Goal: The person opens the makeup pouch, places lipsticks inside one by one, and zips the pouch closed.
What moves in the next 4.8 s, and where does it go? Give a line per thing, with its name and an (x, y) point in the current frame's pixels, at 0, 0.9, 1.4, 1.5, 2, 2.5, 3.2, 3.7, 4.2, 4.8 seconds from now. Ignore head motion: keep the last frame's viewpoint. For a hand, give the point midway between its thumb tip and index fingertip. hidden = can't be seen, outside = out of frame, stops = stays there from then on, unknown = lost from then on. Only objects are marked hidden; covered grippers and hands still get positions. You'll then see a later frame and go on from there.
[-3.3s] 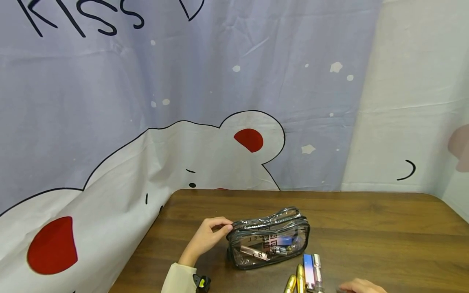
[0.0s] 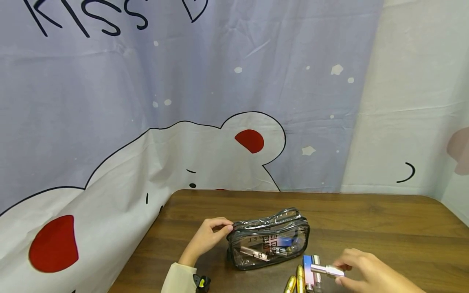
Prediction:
slim silver lipstick tube: (327, 270) (312, 246) (300, 230) (298, 227) (287, 219) (280, 217) (278, 223) (278, 227) (279, 229) (291, 245)
right hand: (332, 274) (317, 247) (304, 230) (302, 228) (292, 219) (284, 217) (282, 221) (282, 226) stops

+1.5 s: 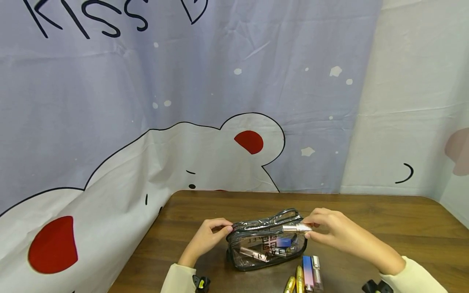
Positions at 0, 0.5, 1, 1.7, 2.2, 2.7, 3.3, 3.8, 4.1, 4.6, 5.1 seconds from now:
slim silver lipstick tube: (297, 228) (287, 219) (279, 218) (278, 224) (278, 228) (279, 229) (290, 246) stops
right hand: (301, 229) (291, 220) (283, 218) (281, 221) (281, 226) (282, 226) (282, 227) (282, 226) (283, 225) (285, 222) (292, 219)

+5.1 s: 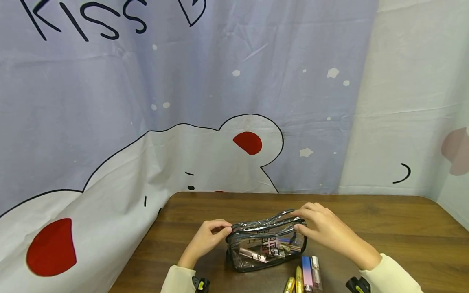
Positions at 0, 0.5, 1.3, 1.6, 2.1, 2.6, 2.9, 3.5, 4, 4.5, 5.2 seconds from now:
right hand: (291, 219) (302, 231) (315, 255) (315, 261) (315, 271) (314, 274) (317, 274) (321, 276) (322, 277) (323, 277) (324, 272)

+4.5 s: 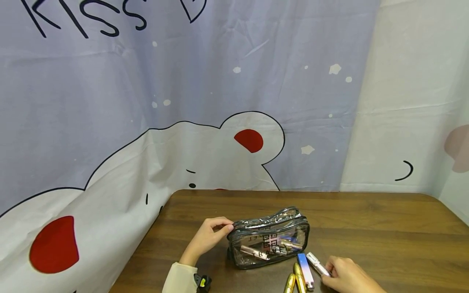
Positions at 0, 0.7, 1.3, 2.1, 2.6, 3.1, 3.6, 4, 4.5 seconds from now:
pale pink and silver lipstick tube: (318, 265) (319, 261) (317, 256) (305, 244) (295, 236) (286, 229) (275, 221) (268, 222) (262, 224)
right hand: (324, 275) (326, 270) (324, 261) (311, 247) (303, 238) (292, 228) (280, 221) (275, 221) (268, 222)

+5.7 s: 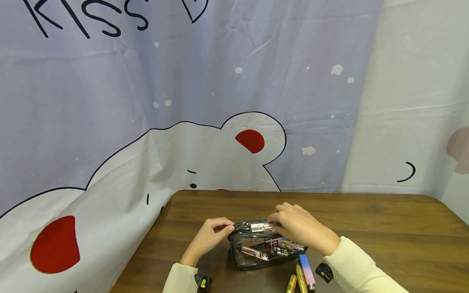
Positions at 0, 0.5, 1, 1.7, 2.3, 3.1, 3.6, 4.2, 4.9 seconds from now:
right hand: (271, 227) (270, 227) (270, 228) (269, 229) (270, 229) (271, 226) (279, 228) (291, 236) (303, 258)

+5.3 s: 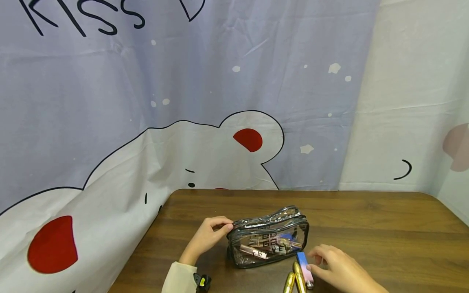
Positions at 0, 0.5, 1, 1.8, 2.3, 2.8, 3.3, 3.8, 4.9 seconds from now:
blue and pink gradient lipstick: (305, 269) (305, 269) (305, 268) (312, 265) (315, 268) (317, 269) (316, 266) (314, 262) (304, 250)
right hand: (306, 262) (303, 266) (303, 267) (313, 271) (317, 272) (319, 274) (319, 270) (316, 266) (306, 253)

